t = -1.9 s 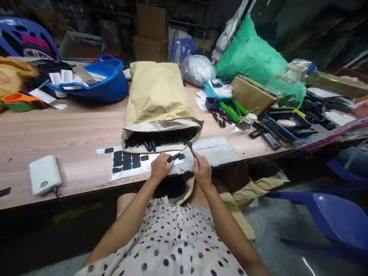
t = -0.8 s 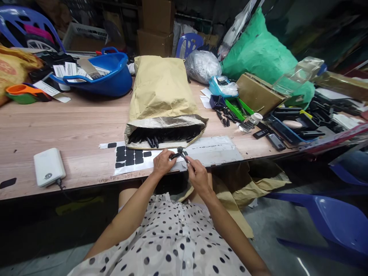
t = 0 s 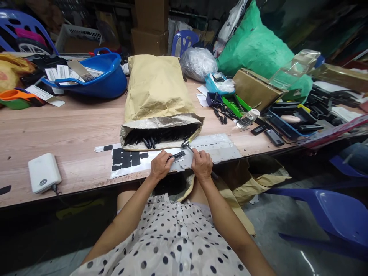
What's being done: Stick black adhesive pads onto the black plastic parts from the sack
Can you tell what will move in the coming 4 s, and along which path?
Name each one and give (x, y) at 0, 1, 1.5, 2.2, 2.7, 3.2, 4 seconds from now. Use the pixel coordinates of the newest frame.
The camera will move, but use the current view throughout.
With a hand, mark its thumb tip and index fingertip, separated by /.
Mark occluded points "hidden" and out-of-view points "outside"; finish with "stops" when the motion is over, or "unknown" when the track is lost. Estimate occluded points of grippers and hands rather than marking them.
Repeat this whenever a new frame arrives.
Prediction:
small metal hammer: (192, 151) (191, 150) (190, 151) (186, 160) (180, 164) (191, 150) (190, 150)
black plastic part: (146, 143) (144, 142) (171, 157) (173, 156) (170, 156) (173, 157) hidden
left hand: (172, 158)/(174, 158) (146, 143)/(145, 147) (168, 159)/(170, 156) (172, 158)/(172, 156) (172, 158)/(172, 157) (172, 160)/(172, 157) (172, 191)/(173, 189)
right hand: (195, 156)/(191, 149) (195, 155)/(191, 148) (194, 155)/(190, 148) (189, 165)/(183, 156) (183, 167)/(177, 160) (194, 153)/(190, 148) (191, 154)/(190, 149)

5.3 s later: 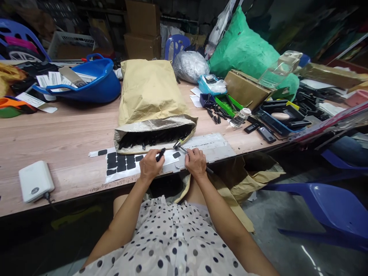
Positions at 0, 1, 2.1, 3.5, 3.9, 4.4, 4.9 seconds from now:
small metal hammer: (186, 151) (182, 161) (187, 153) (186, 154) (186, 153) (186, 157) (181, 160)
black plastic part: (160, 154) (170, 157) (170, 157) hidden hidden hidden hidden
black plastic part: hidden hidden hidden hidden (160, 159) (171, 158) (169, 159)
left hand: (159, 155)/(159, 153) (169, 160)/(171, 157) (168, 158)/(170, 158) (145, 144)/(143, 146) (158, 161)/(158, 160) (167, 162)/(169, 159) (168, 162)/(169, 159)
right hand: (187, 155)/(185, 151) (186, 165)/(179, 157) (190, 156)/(187, 151) (187, 155)/(186, 153) (187, 155)/(186, 152) (189, 160)/(184, 153) (185, 164)/(178, 157)

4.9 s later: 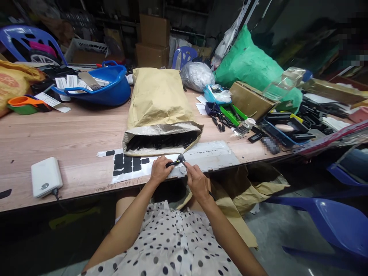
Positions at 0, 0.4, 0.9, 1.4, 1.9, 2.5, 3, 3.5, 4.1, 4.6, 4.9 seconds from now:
small metal hammer: (185, 166) (182, 168) (188, 158) (187, 158) (187, 158) (187, 158) (187, 157) (185, 165) (185, 163) (188, 157) (188, 157)
black plastic part: hidden hidden hidden hidden hidden (135, 148) (172, 161) stops
left hand: (172, 166)/(174, 164) (172, 166)/(174, 165) (173, 167)/(173, 165) (172, 198)/(173, 196) (137, 144)/(135, 142) (138, 149)/(136, 147) (171, 165)/(172, 161) (171, 164)/(173, 162) stops
right hand: (189, 169)/(183, 162) (185, 170)/(178, 164) (191, 159)/(187, 156) (188, 159)/(186, 156) (189, 159)/(186, 156) (188, 159)/(185, 156) (188, 158)/(185, 155) (188, 167)/(183, 161) (187, 164)/(182, 159) (190, 158)/(188, 155) (190, 158)/(188, 155)

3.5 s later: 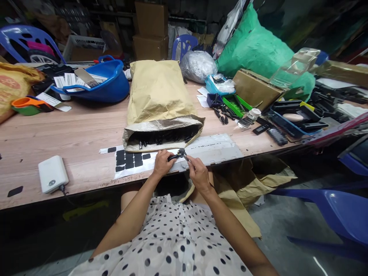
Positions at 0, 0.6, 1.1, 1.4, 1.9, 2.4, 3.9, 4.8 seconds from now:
small metal hammer: (187, 159) (187, 157) (190, 151) (190, 151) (190, 151) (190, 150) (186, 158) (191, 150)
left hand: (173, 159)/(174, 157) (174, 160)/(175, 158) (174, 160)/(175, 158) (175, 159)/(176, 158) (175, 193)/(175, 192) (142, 139)/(141, 140) (172, 158)/(173, 156) (172, 160)/(172, 157)
right hand: (190, 161)/(184, 156) (189, 158)/(184, 154) (191, 152)/(189, 149) (191, 152)/(190, 149) (192, 152)/(190, 150) (192, 152)/(190, 149) (188, 160)/(182, 155) (192, 151)/(189, 149)

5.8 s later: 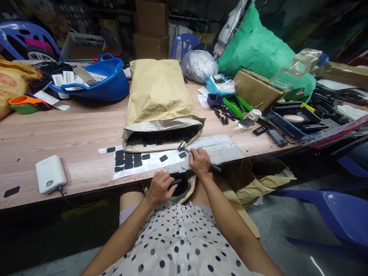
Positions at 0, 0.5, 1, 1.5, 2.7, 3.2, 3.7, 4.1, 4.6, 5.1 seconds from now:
black plastic part: hidden hidden (155, 146) (171, 157) (173, 157) (173, 158) (179, 188) hidden hidden hidden
left hand: (174, 183)/(174, 182) (153, 146)/(153, 143) (156, 149)/(156, 146) (170, 159)/(171, 156) (172, 160)/(172, 157) (171, 160)/(172, 158) (177, 190)/(179, 187) (167, 163)/(167, 166) (144, 145)/(142, 145) (170, 161)/(172, 159)

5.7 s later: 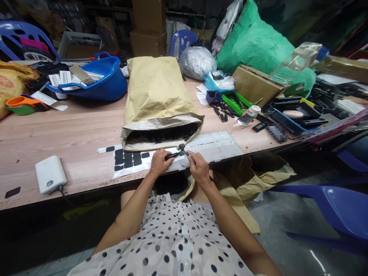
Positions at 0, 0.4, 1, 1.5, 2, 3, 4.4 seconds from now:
black plastic part: hidden hidden hidden hidden hidden (160, 153) (170, 155)
left hand: (172, 158)/(173, 155) (172, 158)/(173, 155) (172, 158)/(173, 155) (172, 158)/(172, 156) (173, 186)/(176, 182) (158, 156)/(160, 152) (171, 157)/(172, 154)
right hand: (190, 157)/(184, 151) (188, 159)/(182, 153) (191, 149)/(188, 145) (190, 150)/(188, 147) (190, 150)/(188, 146) (189, 149)/(187, 146) (186, 158)/(182, 156)

